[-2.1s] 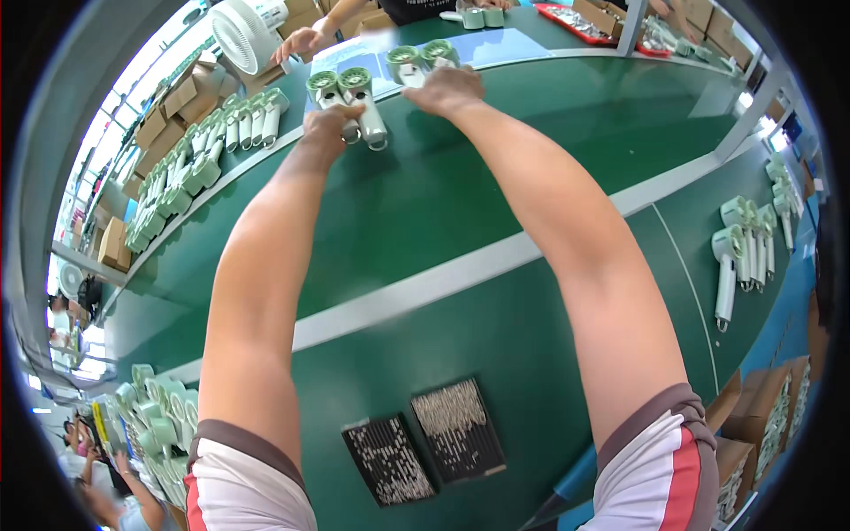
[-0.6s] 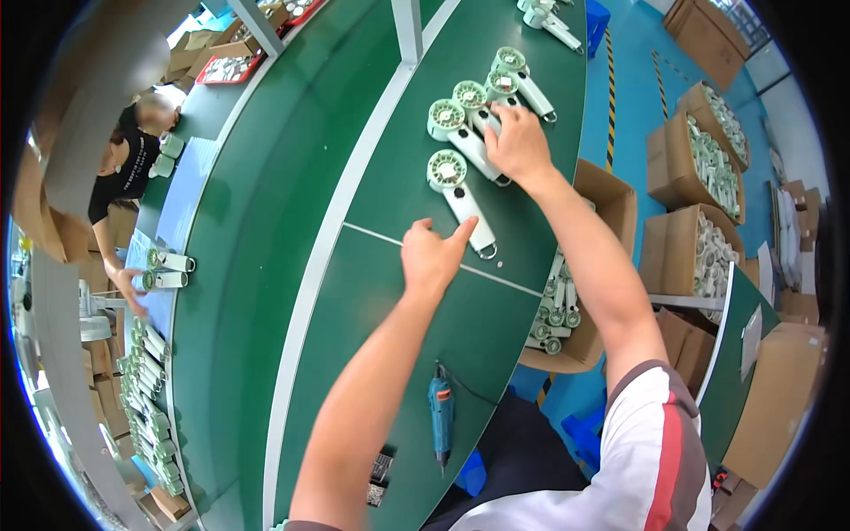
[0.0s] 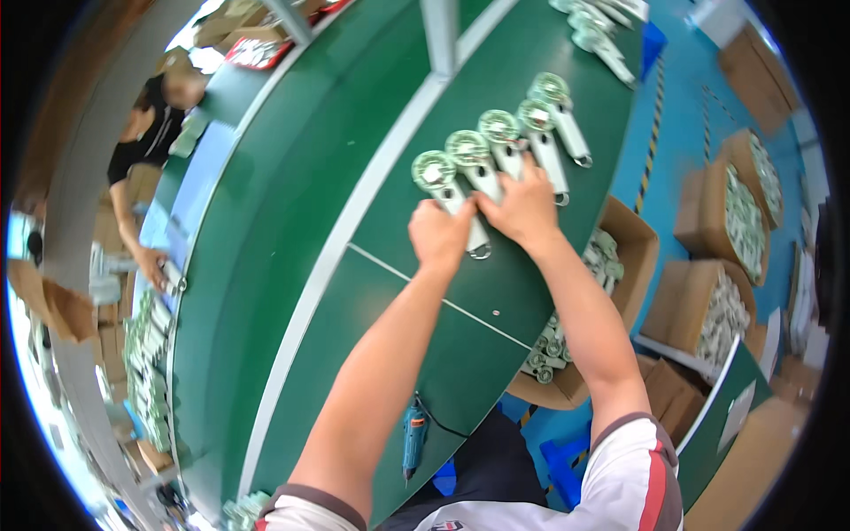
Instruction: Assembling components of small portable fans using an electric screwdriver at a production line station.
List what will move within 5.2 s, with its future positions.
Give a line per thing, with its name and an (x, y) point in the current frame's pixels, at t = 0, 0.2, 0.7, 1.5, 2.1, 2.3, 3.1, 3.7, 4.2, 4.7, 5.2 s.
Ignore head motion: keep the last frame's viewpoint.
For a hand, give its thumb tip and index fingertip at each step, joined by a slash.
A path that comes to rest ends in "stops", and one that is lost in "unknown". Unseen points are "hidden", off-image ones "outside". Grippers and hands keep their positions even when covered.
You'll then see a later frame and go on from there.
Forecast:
mint handheld fan: (449, 196) (473, 193) (274, 237) (204, 234) (244, 221) (244, 221) hidden hidden hidden hidden hidden
pair of mint handheld fans: (490, 158) (517, 163) (292, 184) (214, 184) (214, 198) (214, 198) (214, 198) hidden hidden hidden hidden
mint handheld fan: (543, 146) (543, 146) (543, 146) (543, 146) (543, 146) (553, 145) (275, 249) (217, 242) (189, 238) hidden hidden
mint handheld fan: (562, 117) (562, 117) (562, 117) (562, 117) (562, 117) (569, 118) (384, 166) (265, 173) (214, 180) (218, 203) hidden
left hand: (482, 200)/(454, 211) (493, 197)/(468, 205) (284, 231)/(281, 247) (194, 222)/(198, 236) (541, 214)/(510, 203) (577, 182)/(546, 180) (313, 265)/(303, 264) (213, 246)/(215, 257) (200, 241)/(200, 253) (212, 239)/(210, 242) (187, 367)/(176, 356)
right hand: (489, 193)/(507, 167) (499, 197)/(517, 174) (299, 223)/(305, 197) (214, 204)/(219, 191) (584, 134)/(601, 122) (576, 150)/(594, 144) (415, 205)/(427, 185) (256, 202)/(262, 190) (225, 194)/(233, 188) (236, 196)/(248, 185) (214, 336)/(211, 308)

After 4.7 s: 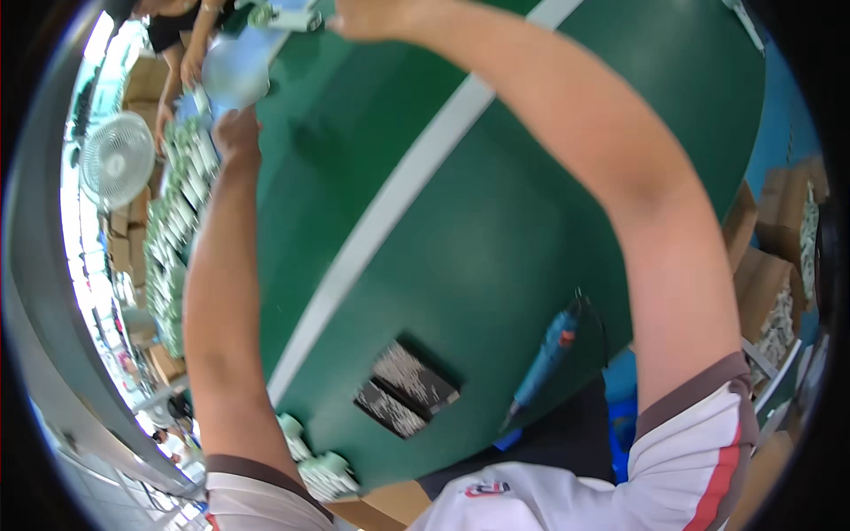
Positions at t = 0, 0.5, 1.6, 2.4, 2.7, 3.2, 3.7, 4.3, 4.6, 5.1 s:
mint handheld fan: hidden hidden (339, 469) (339, 469) (339, 469) (339, 469) (337, 465) (365, 445) (371, 428) (357, 431)
black screw tray, partly filled: (390, 408) (390, 408) (387, 405) (389, 418) (392, 407) (403, 384) (394, 386) (389, 419) stops
black screw tray, densely filled: (417, 376) (417, 376) (410, 338) (393, 372) stops
left hand: (255, 98)/(251, 106) (192, 251)/(177, 237) (419, 405)/(373, 395) (421, 415)/(350, 401) (442, 427)/(374, 419) (366, 474)/(353, 475) (349, 471)/(334, 473) (376, 455)/(377, 440) (380, 445)/(377, 420) (370, 447)/(378, 425)
right hand: (318, 9)/(338, 0) (255, 177)/(262, 116) (437, 356)/(448, 313) (433, 428)/(437, 408) (407, 392)/(426, 364) (403, 391)/(392, 355) (431, 389)/(382, 371) (409, 453)/(400, 443) (409, 441)/(404, 427) (401, 443)/(394, 436)

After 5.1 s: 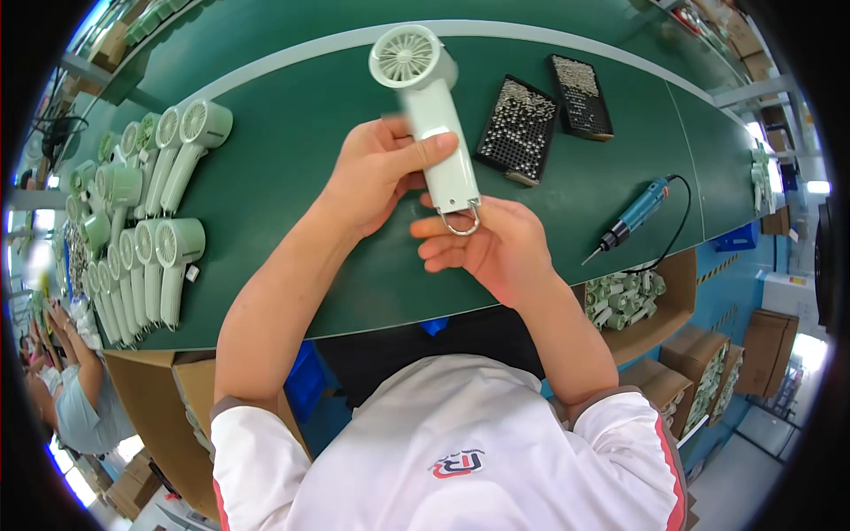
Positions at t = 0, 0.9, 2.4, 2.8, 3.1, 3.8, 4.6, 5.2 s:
mint handheld fan: (430, 122) (388, 127) (409, 131) (413, 117) (417, 126) stops
teal electric screwdriver: (632, 216) (632, 216) (682, 99) (682, 59) (623, 85) (614, 82) (610, 79) (610, 108)
left hand: (451, 144)/(458, 145) (415, 144)/(407, 145) (435, 154)/(425, 157) (440, 140)/(434, 143) (448, 145)/(437, 155) stops
right hand: (471, 192)/(427, 201) (486, 171)/(552, 129) (638, 67)/(618, 71) (656, 42)/(636, 29) (633, 65)/(601, 49) (618, 44)/(593, 48) (607, 52)/(581, 50) (668, 79)/(614, 49)

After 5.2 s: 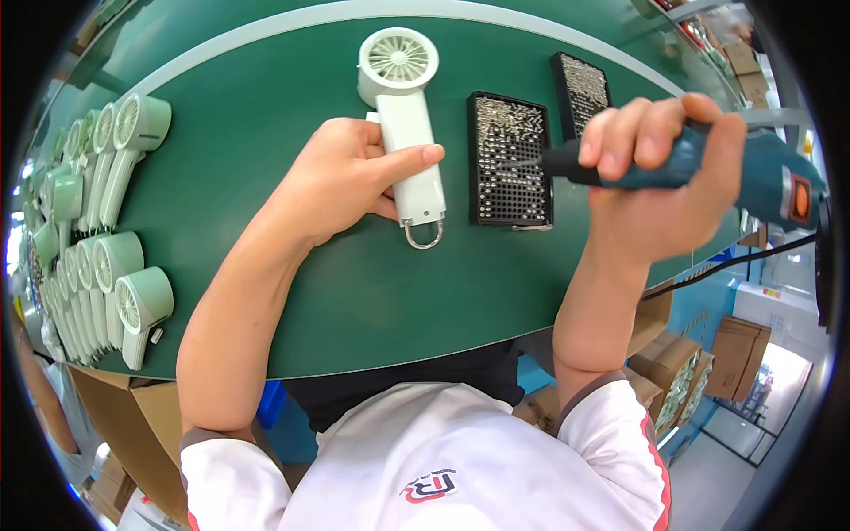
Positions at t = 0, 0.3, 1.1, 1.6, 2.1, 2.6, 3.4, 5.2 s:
mint handheld fan: (405, 129) (409, 129) (411, 130) (412, 128) (413, 123) (362, 188) (409, 239) (407, 251)
teal electric screwdriver: (684, 169) (648, 222) (624, 210) (611, 192) (732, 157) (466, 120) (470, 153) (459, 142)
left hand: (439, 153)/(420, 163) (443, 152)/(424, 159) (444, 152)/(426, 160) (445, 153)/(430, 160) (447, 159)/(421, 161) (328, 237)/(321, 189) (412, 289)/(385, 238) (357, 208)/(389, 146)
right hand: (735, 132)/(689, 80) (739, 198)/(670, 130) (690, 174)/(574, 109) (603, 133)/(523, 144) (705, 58)/(664, 35) (392, 138)/(441, 142) (422, 156)/(439, 150) (402, 217)/(437, 148)

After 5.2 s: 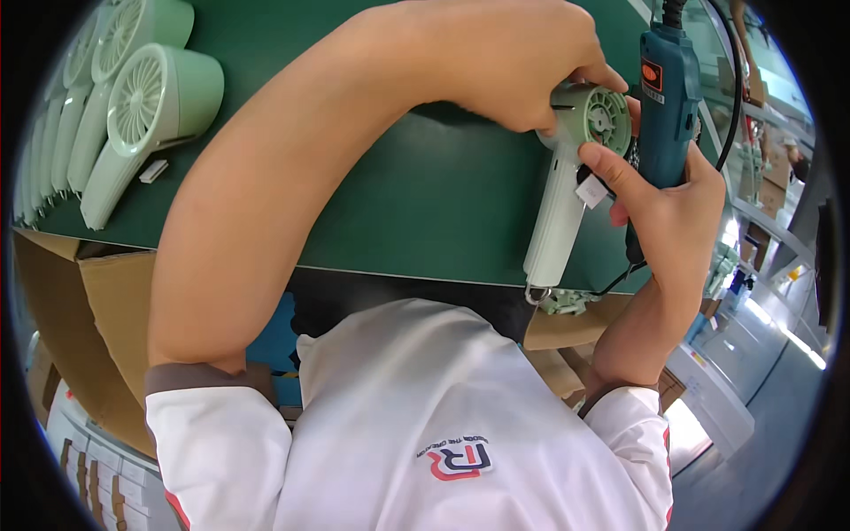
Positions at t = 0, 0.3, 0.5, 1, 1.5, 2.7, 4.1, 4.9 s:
mint handheld fan: (568, 183) (573, 187) (566, 188) (573, 185) (596, 190) (599, 188) (596, 191) (592, 192)
teal electric screwdriver: (663, 133) (664, 130) (644, 125) (765, 215) (767, 234) (753, 210) (791, 237) (785, 242)
left hand: (564, 120)/(608, 90) (550, 113)/(594, 99) (554, 156)/(602, 91) (551, 167)/(614, 99) (578, 166)/(637, 114) (582, 165)/(635, 113) (594, 167)/(640, 120) (592, 173)/(636, 120)
right hand: (585, 152)/(623, 115) (593, 150)/(628, 123) (588, 149)/(619, 135) (778, 175)/(746, 151) (776, 223)/(769, 168) (767, 170)/(750, 154) (811, 248)/(794, 164) (813, 255)/(805, 180)

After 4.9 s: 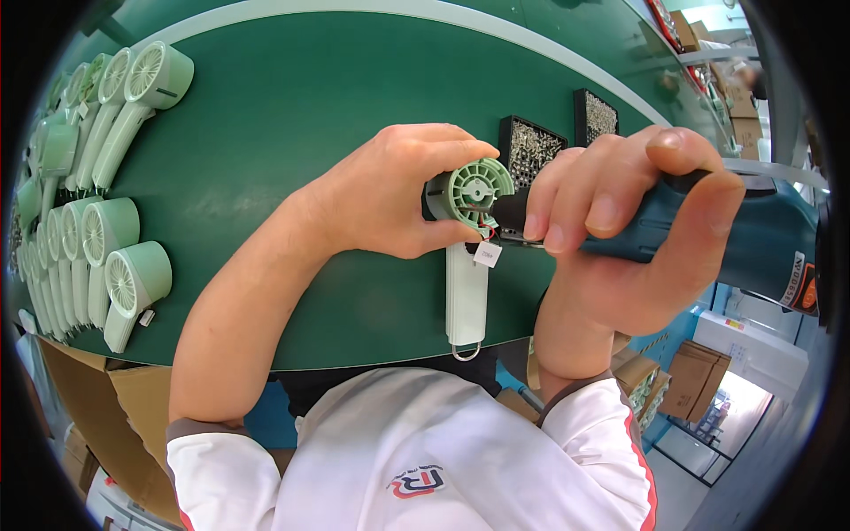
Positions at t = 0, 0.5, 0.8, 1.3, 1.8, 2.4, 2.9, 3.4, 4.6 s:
teal electric screwdriver: (671, 228) (696, 258) (696, 263) (700, 261) (698, 256) (696, 236) (693, 225) (690, 203) (727, 218)
left hand: (466, 233)/(494, 160) (478, 231)/(501, 160) (473, 212)/(472, 194) (472, 213)/(479, 197) (473, 219)/(487, 197) (449, 224)/(508, 154) (449, 230)/(501, 159) (450, 221)/(496, 154) (444, 223)/(500, 159)
right hand: (744, 212)/(666, 121) (765, 280)/(737, 213) (765, 285)/(744, 221) (765, 282)/(751, 212) (763, 265)/(739, 197) (744, 219)/(693, 139) (714, 187)/(655, 113) (617, 153)/(581, 117) (720, 180)/(695, 154)

